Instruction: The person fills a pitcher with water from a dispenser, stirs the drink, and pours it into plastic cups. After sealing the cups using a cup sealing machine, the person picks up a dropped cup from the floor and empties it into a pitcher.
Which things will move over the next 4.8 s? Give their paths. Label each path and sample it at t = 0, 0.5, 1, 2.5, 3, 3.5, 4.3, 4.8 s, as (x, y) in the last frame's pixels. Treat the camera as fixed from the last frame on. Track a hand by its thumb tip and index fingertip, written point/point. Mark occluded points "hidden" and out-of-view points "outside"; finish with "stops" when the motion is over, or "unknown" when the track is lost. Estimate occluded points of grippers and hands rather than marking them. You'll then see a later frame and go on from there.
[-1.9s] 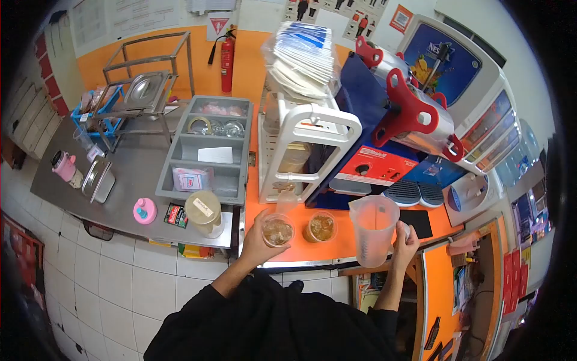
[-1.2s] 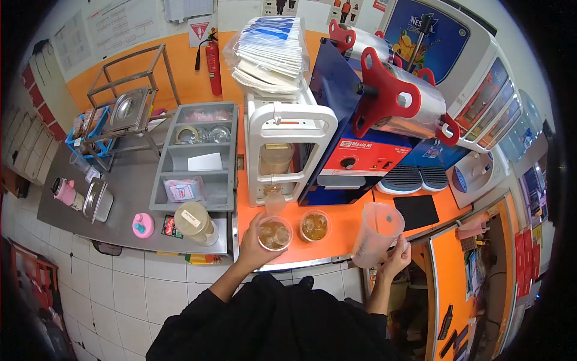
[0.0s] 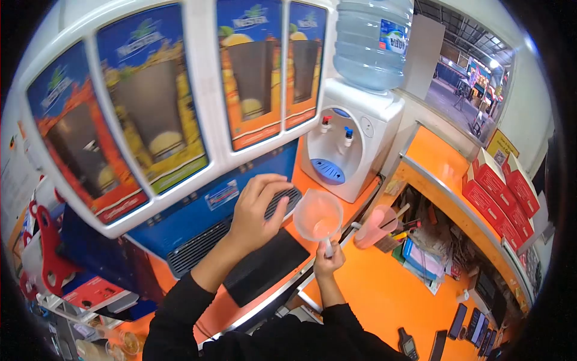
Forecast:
clear plastic pitcher: (318, 218) (343, 183) (344, 171) (320, 191) (214, 259) (111, 346) (92, 339) (99, 341)
left hand: (284, 200)/(288, 186) (341, 146)/(351, 128) (334, 156)/(347, 139) (307, 188)/(305, 172) outside outside outside outside/(97, 348)
right hand: (318, 242)/(325, 246) (352, 181)/(345, 188) (351, 169)/(345, 176) (334, 179)/(335, 188) (221, 244)/(240, 243) (101, 349)/(108, 344) outside/(94, 354) (90, 344)/(97, 343)

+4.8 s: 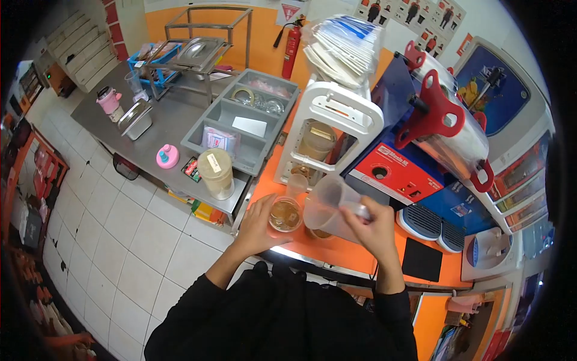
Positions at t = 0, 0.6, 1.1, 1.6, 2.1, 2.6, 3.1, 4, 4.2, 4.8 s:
clear plastic pitcher: (334, 208) (429, 258) (428, 263) (438, 266) stops
plastic cup of iced tea: (319, 232) (319, 232) (323, 224) (358, 203) (384, 202) (377, 214) (370, 212) stops
metal sliding tray of the cup sealer: (370, 190) (370, 190) (370, 190) (369, 194) (361, 232) (366, 236) (363, 235) (368, 204) (366, 193) (380, 198)
sealing film roll with red end plates: (448, 131) (448, 131) (448, 131) (448, 131) (448, 131) (448, 131) (448, 131) (460, 142) (455, 135) (449, 130)
cup sealer lever with black grip: (484, 90) (484, 90) (484, 90) (484, 90) (484, 90) (484, 90) (484, 90) hidden hidden (476, 103)
left hand: (289, 237)/(275, 195) (305, 242)/(299, 191) (328, 241)/(330, 201) (366, 228)/(374, 170) (391, 223)/(397, 173) (383, 229)/(382, 200) (380, 234)/(390, 201) (452, 169)/(485, 154) (447, 163)/(479, 140) (448, 162)/(477, 117)
right hand: (343, 209)/(358, 217) (439, 273)/(431, 273) (432, 282)/(432, 281) (374, 207)/(366, 200) (350, 260)/(346, 256) (349, 260)/(343, 259) (345, 265)/(342, 261) (367, 216)/(359, 215) (370, 200)/(358, 198) (501, 71)/(508, 65)

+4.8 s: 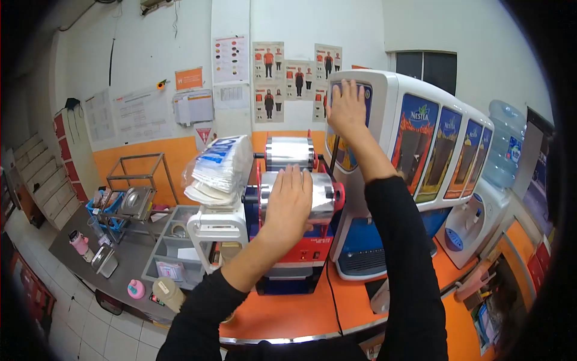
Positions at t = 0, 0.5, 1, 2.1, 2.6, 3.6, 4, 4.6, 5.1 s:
metal sliding tray of the cup sealer: (290, 273) (290, 273) (290, 273) (290, 273) (288, 272) (289, 304) (295, 304) stops
cup sealer lever with black grip: (336, 144) (360, 166) (354, 252) (335, 128) stops
left hand: (307, 221)/(306, 171) (306, 218)/(306, 174) (306, 221)/(310, 174) (305, 227)/(308, 175) (296, 225)/(300, 181) (299, 214)/(311, 177) (312, 296)/(291, 265) (305, 288)/(274, 264) (297, 295)/(270, 272)
right hand: (334, 99)/(339, 85) (370, 124)/(378, 130) (392, 285)/(375, 292) (361, 118)/(364, 97) (290, 280)/(285, 280) (285, 311)/(292, 301) (279, 302)/(287, 292) (278, 309)/(287, 300) (274, 339)/(280, 328)

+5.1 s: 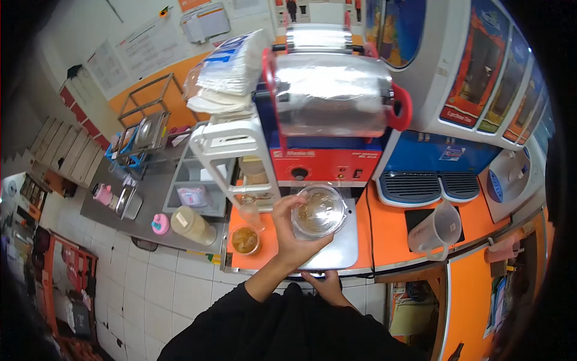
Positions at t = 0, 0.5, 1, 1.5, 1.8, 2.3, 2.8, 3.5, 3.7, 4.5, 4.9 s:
plastic cup of iced tea: (245, 240) (244, 240) (241, 261) (312, 208) (310, 211) (305, 212) stops
plastic cup of iced tea: (317, 211) (202, 237) (225, 241) (245, 245) stops
metal sliding tray of the cup sealer: (329, 238) (318, 232) (318, 232) (318, 232) (318, 232) (318, 232) (318, 232) (321, 195) (320, 194) (337, 192) (337, 192)
sealing film roll with red end plates: (333, 95) (333, 95) (333, 95) (333, 95) (333, 95) (333, 95) (333, 95) (340, 93) (333, 89) (332, 92) (343, 81)
cup sealer lever with black grip: (379, 11) (379, 11) (379, 11) (379, 11) (379, 11) (379, 11) (379, 11) (379, 11) (379, 11) (382, 33) (394, 43)
left hand: (330, 230)/(296, 198) (218, 243)/(173, 233) (236, 247)/(204, 235) (261, 256)/(232, 231) (259, 244)/(248, 222) (260, 243)/(248, 222) (258, 210)/(245, 181) (350, 89)/(326, 64) (349, 109)/(335, 65) (355, 137)/(365, 92) (344, 103)/(364, 28)
right hand: (301, 276)/(308, 261) (231, 254)/(254, 222) (238, 285)/(262, 229) (305, 218)/(344, 186) (304, 221)/(338, 193) (306, 228)/(342, 194) (323, 289)/(328, 286) (319, 203)/(313, 207) (318, 198)/(312, 202) outside outside

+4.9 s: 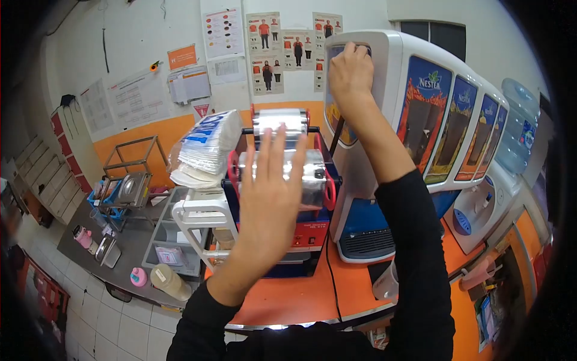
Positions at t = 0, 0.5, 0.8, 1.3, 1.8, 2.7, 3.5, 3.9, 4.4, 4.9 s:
plastic cup of iced tea: (262, 272) (262, 272) (262, 272) (262, 272) (262, 272) (262, 272) (262, 272) (262, 272) (281, 273) (280, 275)
metal sliding tray of the cup sealer: (293, 258) (293, 258) (293, 258) (293, 258) (288, 265) (278, 278) (268, 290) (269, 290) (266, 289) (258, 291)
cup sealer lever with black grip: (339, 128) (369, 139) (357, 204) (349, 241) (364, 177) (326, 93) stops
left hand: (287, 192)/(299, 138) (287, 190)/(303, 160) (290, 184)/(303, 158) (287, 189)/(300, 160) (311, 237)/(310, 216) (280, 304)/(282, 299) (291, 303)/(279, 284) (296, 298)/(285, 279) (296, 298)/(284, 280) (247, 326)/(220, 321)
right hand: (339, 67)/(345, 64) (393, 70)/(370, 97) (415, 239)/(385, 253) (380, 296)/(360, 301) (414, 158)/(387, 176) (270, 192)/(270, 132) (282, 209)/(254, 157) (280, 235)/(264, 208) (276, 291)/(295, 255) (274, 295)/(309, 254)

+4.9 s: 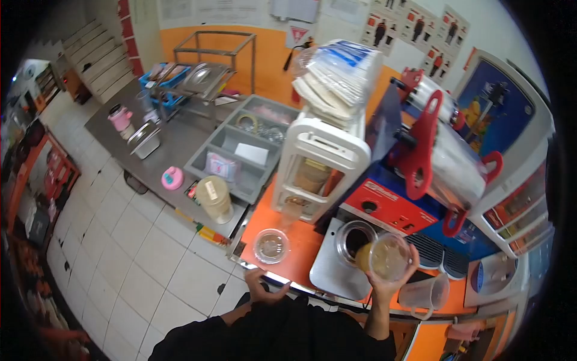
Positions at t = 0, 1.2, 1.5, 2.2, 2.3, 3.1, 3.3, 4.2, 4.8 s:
plastic cup of iced tea: (386, 256) (97, 358) hidden hidden hidden hidden hidden (123, 353) (123, 353)
plastic cup of iced tea: (270, 246) outside hidden hidden hidden hidden hidden hidden hidden
left hand: (289, 283)/(266, 271) outside unknown
right hand: (362, 272)/(411, 244) outside/(87, 352) unknown

